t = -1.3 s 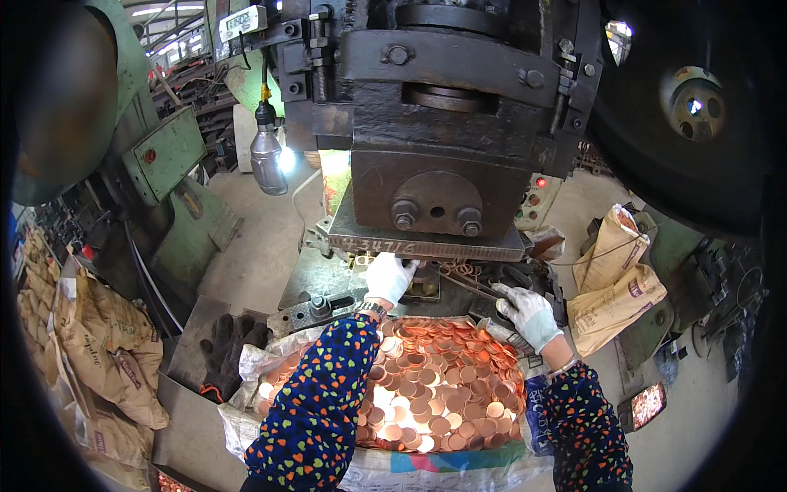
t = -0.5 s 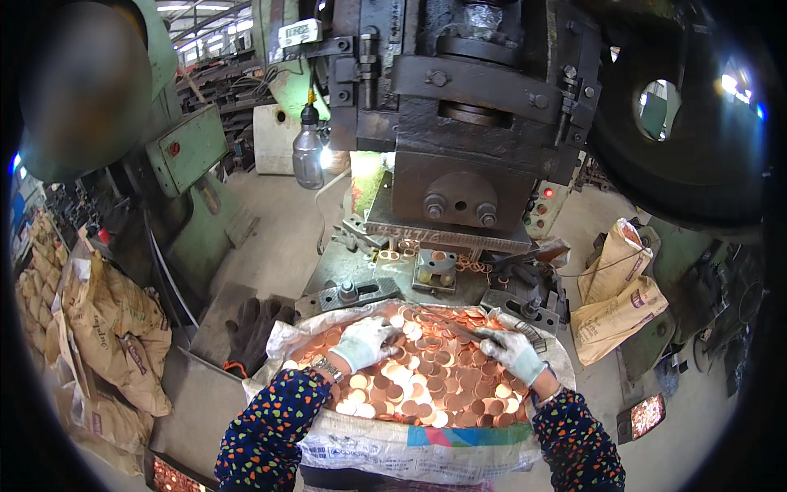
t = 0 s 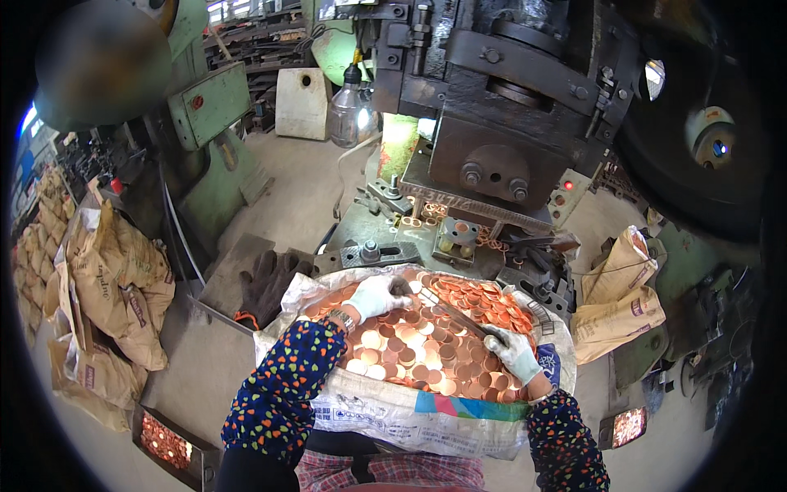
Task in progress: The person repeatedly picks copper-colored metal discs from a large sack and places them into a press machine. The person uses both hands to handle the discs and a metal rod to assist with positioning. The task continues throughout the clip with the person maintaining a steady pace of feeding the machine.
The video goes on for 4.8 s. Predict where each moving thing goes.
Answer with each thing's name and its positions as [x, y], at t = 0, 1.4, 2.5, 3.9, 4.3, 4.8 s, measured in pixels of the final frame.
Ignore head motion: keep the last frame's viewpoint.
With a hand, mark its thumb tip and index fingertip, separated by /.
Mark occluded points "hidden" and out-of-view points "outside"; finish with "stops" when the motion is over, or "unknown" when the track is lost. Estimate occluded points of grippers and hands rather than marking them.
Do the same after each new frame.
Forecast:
long metal tongs: [465, 320] [503, 247] [497, 251] [461, 322] stops
copper disc: [414, 287] [428, 243] [453, 230] [461, 227] [461, 227] hidden
left hand: [409, 302]/[407, 295] [417, 242]/[418, 237] [454, 231]/[445, 227] [397, 319]/[397, 309] [399, 305]/[397, 298] [393, 317]/[401, 302]
right hand: [489, 339]/[487, 328] [522, 266]/[521, 253] [516, 268]/[516, 258] [483, 340]/[480, 326] stops

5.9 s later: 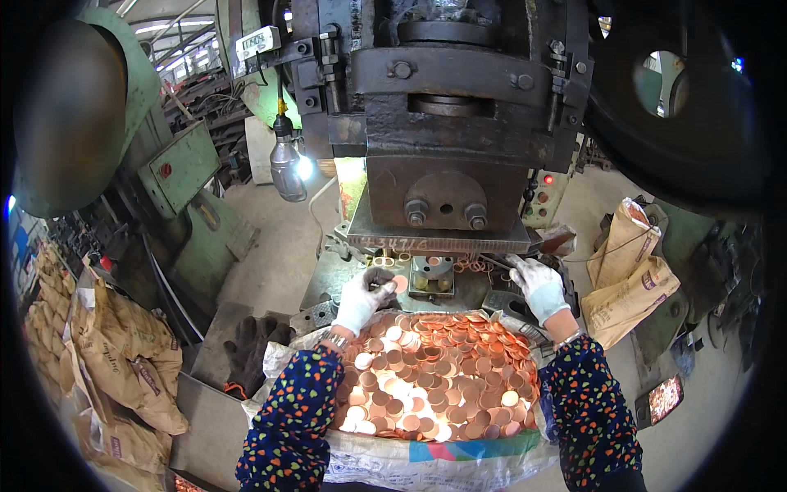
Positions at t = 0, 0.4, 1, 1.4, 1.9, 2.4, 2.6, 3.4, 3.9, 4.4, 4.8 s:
long metal tongs: [494, 261] [485, 279] [465, 296] [449, 351] [446, 344] [452, 346] [462, 344] [496, 260] [478, 275] [453, 311] [462, 350]
copper disc: [398, 283] [432, 261] [433, 259] [433, 259] [433, 259] hidden hidden hidden hidden hidden hidden
copper disc: hidden hidden hidden hidden hidden hidden hidden [415, 271] [426, 260] [433, 260] [433, 260]
left hand: [393, 285]/[390, 279] [429, 258]/[416, 261] [415, 297]/[412, 288] [392, 353]/[389, 334] [388, 330]/[388, 325] [386, 334]/[386, 327] [382, 333]/[382, 327] [410, 265]/[406, 263] [430, 260]/[420, 257] [406, 300]/[406, 289] [387, 353]/[390, 335]
right hand: [510, 275]/[510, 261] [513, 296]/[510, 281] [498, 314]/[495, 299] [477, 366]/[474, 352] [475, 363]/[477, 348] [475, 366]/[475, 352] [488, 362]/[487, 345] [514, 270]/[513, 258] [512, 293]/[509, 279] [498, 330]/[494, 316] [496, 366]/[494, 353]

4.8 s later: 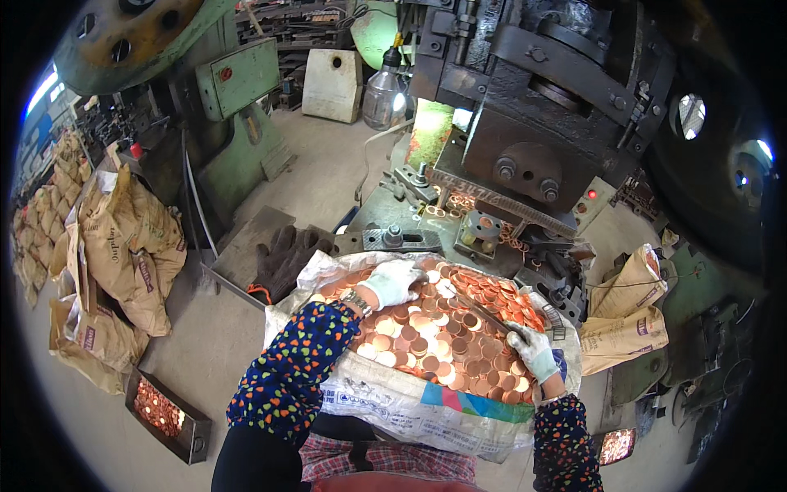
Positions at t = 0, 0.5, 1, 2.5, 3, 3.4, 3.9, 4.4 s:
long metal tongs: [484, 314] [486, 313] [483, 312] [534, 245] [520, 252] [521, 252] [514, 254] [460, 318]
left hand: [417, 297]/[423, 280] [417, 294]/[414, 282] [419, 280]/[424, 272] [476, 221]/[462, 214] [480, 225]/[470, 218] [449, 246]/[451, 236] [359, 315]/[359, 294] [348, 314]/[340, 288]
right hand: [511, 337]/[510, 325] [512, 336]/[512, 324] [511, 336]/[512, 324] [545, 263]/[546, 250] [547, 277]/[546, 264] [547, 276]/[545, 265] [539, 280]/[538, 269] [491, 340]/[486, 325]

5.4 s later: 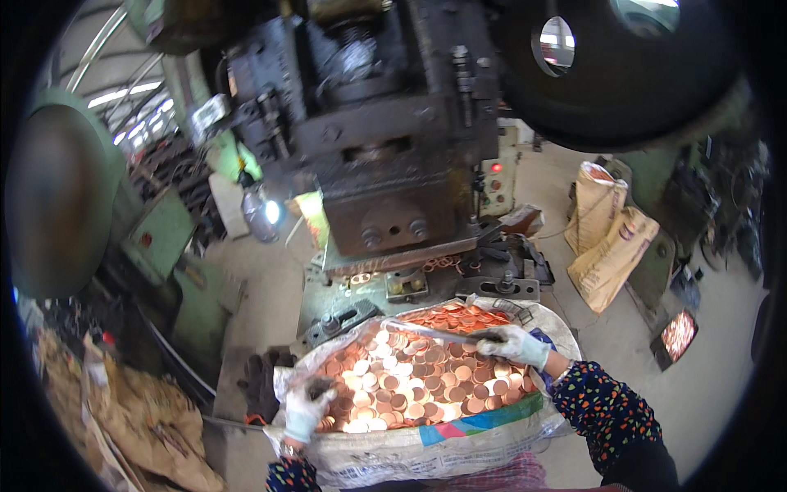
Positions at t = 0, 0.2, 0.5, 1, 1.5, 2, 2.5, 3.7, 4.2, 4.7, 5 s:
long metal tongs: [440, 335] [452, 297] [441, 267] [439, 271] [446, 272] [434, 322] [446, 343] [451, 270] [459, 260] [457, 278] [448, 269]
copper disc: hidden [338, 365] [362, 309] [398, 269] [399, 268] [402, 265] [402, 265] [401, 266] hidden hidden hidden
copper disc: hidden hidden hidden hidden hidden hidden hidden hidden [347, 328] [405, 267] [403, 268]
left hand: [333, 391]/[328, 385] [343, 363]/[338, 357] [358, 311]/[352, 305] [390, 269]/[383, 270] [403, 266]/[393, 267] [375, 319]/[374, 311] [338, 392]/[329, 374] [355, 397]/[349, 389] [344, 321]/[335, 318] [404, 265]/[392, 269] [402, 269]/[394, 269]
right hand: [479, 345]/[471, 338] [490, 307]/[486, 296] [472, 272]/[469, 260] [473, 275]/[468, 264] [480, 279]/[475, 269] [475, 325]/[469, 315] [481, 348]/[479, 336] [488, 279]/[484, 265] [485, 267]/[483, 256] [494, 288]/[492, 275] [482, 280]/[478, 268]

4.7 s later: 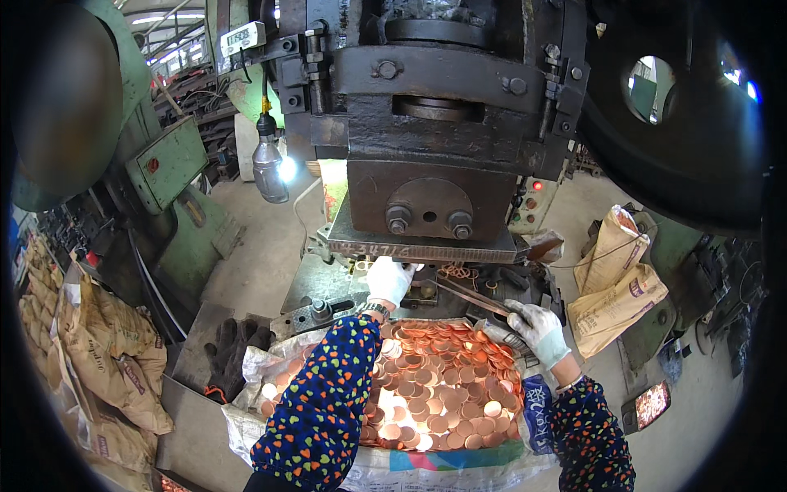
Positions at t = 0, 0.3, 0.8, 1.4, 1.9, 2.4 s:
long metal tongs: [473, 296] [466, 285] [442, 314] [417, 343] [415, 340] [459, 357]
left hand: [417, 263]/[403, 264] [414, 268]/[406, 265] [370, 368]/[373, 348] [359, 343]/[363, 326] [355, 336]/[358, 320] [338, 330]/[336, 319]
right hand: [510, 319]/[510, 304] [500, 306]/[498, 292] [473, 365]/[467, 348] [453, 364]/[452, 352] [453, 362]/[455, 352] [477, 374]/[475, 357]

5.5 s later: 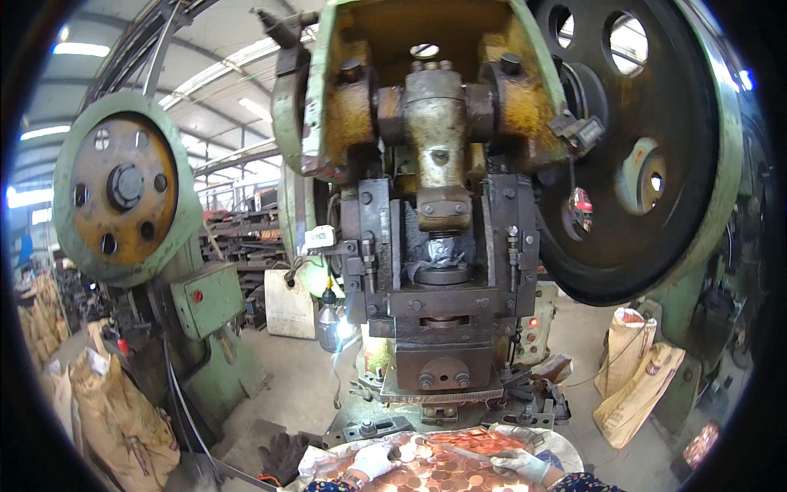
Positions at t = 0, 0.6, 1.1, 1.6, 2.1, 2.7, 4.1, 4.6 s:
long metal tongs: [467, 454] [483, 413] [487, 391] [477, 404] [460, 425] [461, 451] [479, 397] [491, 392]
copper disc: hidden hidden [425, 403] [439, 395] [439, 394] [439, 394] [439, 393] hidden
copper disc: hidden hidden hidden hidden hidden hidden [401, 437] [425, 403]
left hand: [401, 463]/[397, 453] [402, 447]/[397, 441] [419, 403]/[418, 402] [438, 395]/[430, 395] [419, 420]/[417, 414] [429, 454]/[425, 441] [400, 433]/[398, 425] [422, 403]/[414, 397]
right hand: [496, 461]/[488, 464] [509, 423]/[507, 413] [502, 397]/[498, 386] [503, 412]/[499, 403] [496, 432]/[493, 424] [497, 460]/[495, 453] [502, 402]/[499, 393] [507, 399]/[505, 390]

